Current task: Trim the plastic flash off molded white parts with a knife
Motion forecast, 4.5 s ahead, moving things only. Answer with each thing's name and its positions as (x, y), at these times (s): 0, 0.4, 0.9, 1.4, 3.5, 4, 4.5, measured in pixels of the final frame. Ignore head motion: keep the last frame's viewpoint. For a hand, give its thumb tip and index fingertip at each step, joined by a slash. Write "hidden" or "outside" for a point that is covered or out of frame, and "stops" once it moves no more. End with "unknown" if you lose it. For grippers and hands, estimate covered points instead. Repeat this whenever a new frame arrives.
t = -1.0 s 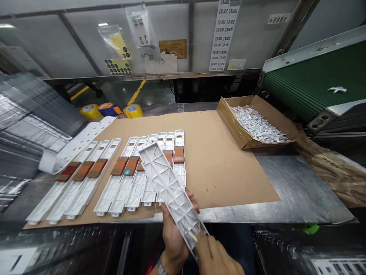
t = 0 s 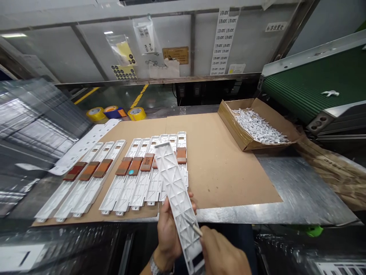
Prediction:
trimming knife: (198, 231) (204, 228) (195, 233) (192, 231) (165, 174) hidden hidden
white ribbed plastic panel: (180, 206) (176, 245) (171, 260) (168, 263) (97, 233) (92, 197) (89, 175)
left hand: (173, 197)/(186, 192) (189, 210)/(205, 234) (193, 222)/(207, 260) (193, 226)/(205, 269) (112, 199)/(138, 200) unknown
right hand: (209, 238)/(200, 233) (209, 222)/(215, 231) (202, 225)/(208, 236) (201, 225)/(207, 234) unknown

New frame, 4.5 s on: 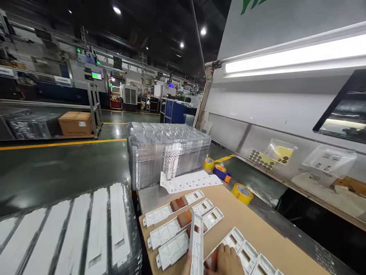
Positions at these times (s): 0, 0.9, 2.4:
white ribbed plastic panel: (197, 248) outside outside
taped brown weight block: (214, 260) outside (155, 262)
white ribbed plastic panel: (220, 251) (220, 251) outside
left hand: (182, 248)/(184, 241) outside (172, 267)/(154, 234)
right hand: (215, 270)/(217, 256) outside outside

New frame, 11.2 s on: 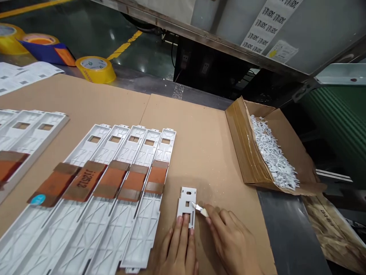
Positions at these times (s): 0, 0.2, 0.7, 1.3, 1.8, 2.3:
trimming knife: (205, 213) (203, 211) (202, 210) (205, 205) (208, 189) (189, 166)
left hand: (198, 252)/(194, 229) (195, 251)/(194, 230) (194, 251)/(195, 231) (192, 248)/(195, 231) (190, 243)/(194, 234) unknown
right hand: (211, 219)/(205, 204) (209, 217)/(203, 202) (207, 214)/(201, 201) (207, 202)/(204, 199) (207, 187)/(206, 191) (189, 180)/(200, 189)

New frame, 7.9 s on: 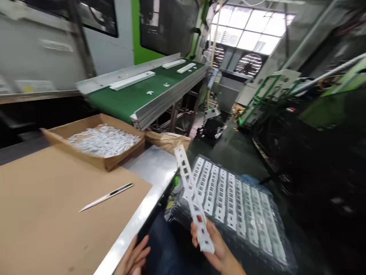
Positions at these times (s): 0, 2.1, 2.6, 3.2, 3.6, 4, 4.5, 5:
trimming knife: (109, 196) (109, 196) (109, 196) (118, 194) outside outside outside outside
white ribbed plastic panel: (133, 79) (115, 65) hidden hidden hidden hidden hidden hidden
right hand: (208, 222)/(195, 221) (104, 84)/(104, 80) unknown

